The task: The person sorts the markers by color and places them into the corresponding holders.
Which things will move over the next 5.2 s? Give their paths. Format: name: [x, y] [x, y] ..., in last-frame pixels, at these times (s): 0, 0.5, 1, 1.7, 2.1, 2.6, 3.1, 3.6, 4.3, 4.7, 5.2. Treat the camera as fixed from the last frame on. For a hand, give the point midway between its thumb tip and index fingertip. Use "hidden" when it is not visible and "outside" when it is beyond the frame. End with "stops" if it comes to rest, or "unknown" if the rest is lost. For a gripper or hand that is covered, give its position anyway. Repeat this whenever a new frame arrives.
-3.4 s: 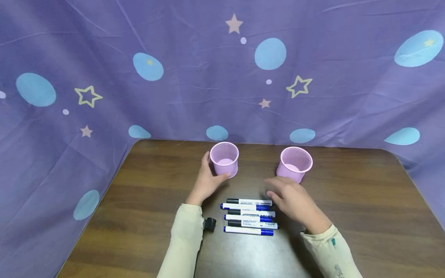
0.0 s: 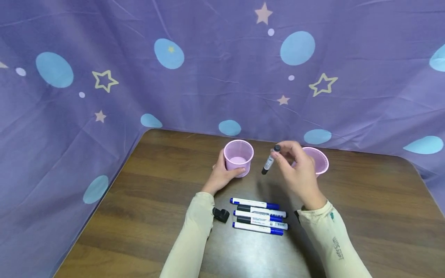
black-capped white marker: [270, 161] [259, 143] [244, 142] [235, 148] stops
right hand: [270, 151] [258, 132] [241, 132] [231, 139] [230, 140] [230, 138] [231, 139] [238, 139] [253, 175] [267, 194] [275, 211]

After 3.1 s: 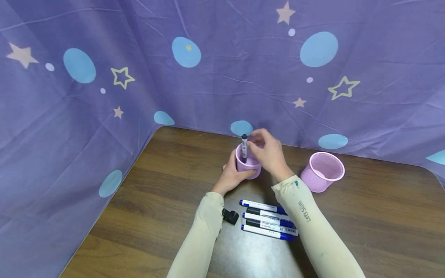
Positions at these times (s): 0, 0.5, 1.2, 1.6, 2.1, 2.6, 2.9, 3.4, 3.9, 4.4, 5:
black-capped white marker: [270, 215] [270, 215] [270, 215] [270, 215] [270, 215] [272, 215] [275, 216] [283, 219] [285, 218] stops
blue-capped white marker: [268, 232] [268, 232] [268, 232] [268, 232] [268, 232] [268, 232] [268, 232] [268, 232] [268, 232] [268, 232] [273, 271]
right hand: [244, 139] [251, 141] [266, 178] [279, 198] [286, 215] [288, 219] [291, 222] [300, 225] [300, 226] [303, 227] [268, 264]

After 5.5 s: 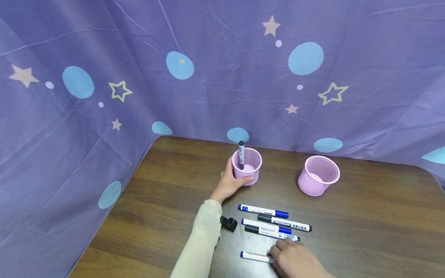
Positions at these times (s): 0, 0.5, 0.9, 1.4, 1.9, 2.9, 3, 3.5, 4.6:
black-capped white marker: [284, 223] [284, 223] [284, 223] [284, 223] [284, 223] [284, 223] [284, 223] [284, 224] [301, 220]
blue-capped white marker: [268, 259] [270, 236] [270, 237] [270, 243] [269, 251] [266, 196] stops
right hand: [270, 259] [274, 236] [274, 240] [288, 227] [274, 257] [287, 208] [290, 214] [297, 230] [313, 222]

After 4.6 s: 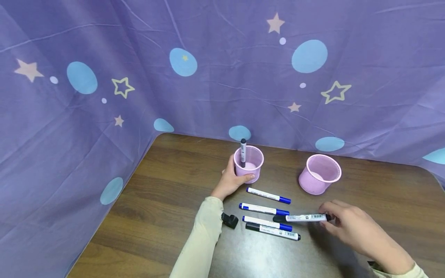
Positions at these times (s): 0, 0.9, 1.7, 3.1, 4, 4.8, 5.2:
black-capped white marker: [302, 218] [313, 212] [309, 206] [276, 146] [256, 150] [254, 156] [254, 156]
right hand: [315, 220] [313, 210] [307, 203] [276, 138] [253, 142] [250, 147] [250, 147]

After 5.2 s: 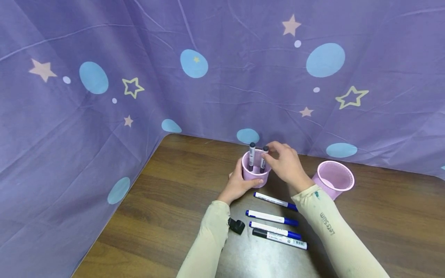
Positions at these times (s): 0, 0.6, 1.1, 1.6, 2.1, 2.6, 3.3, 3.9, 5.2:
right hand: [259, 151] [258, 150] [257, 149] [257, 154] [256, 153] [256, 152] [255, 148] [278, 163] [298, 253]

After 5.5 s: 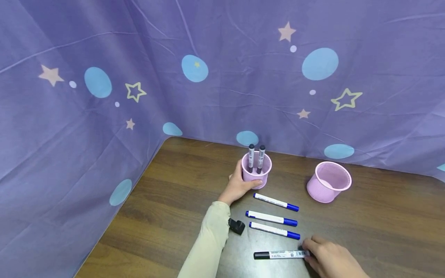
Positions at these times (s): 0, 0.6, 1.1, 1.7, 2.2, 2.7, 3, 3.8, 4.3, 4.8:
black-capped white marker: [282, 255] [281, 258] [280, 259] [287, 254] [298, 223] [290, 168] [280, 156] [260, 159] [256, 164] [255, 165]
right hand: [298, 257] [298, 261] [296, 258] [298, 250] [298, 216] [293, 159] [281, 145] [257, 150] [251, 157] [249, 158]

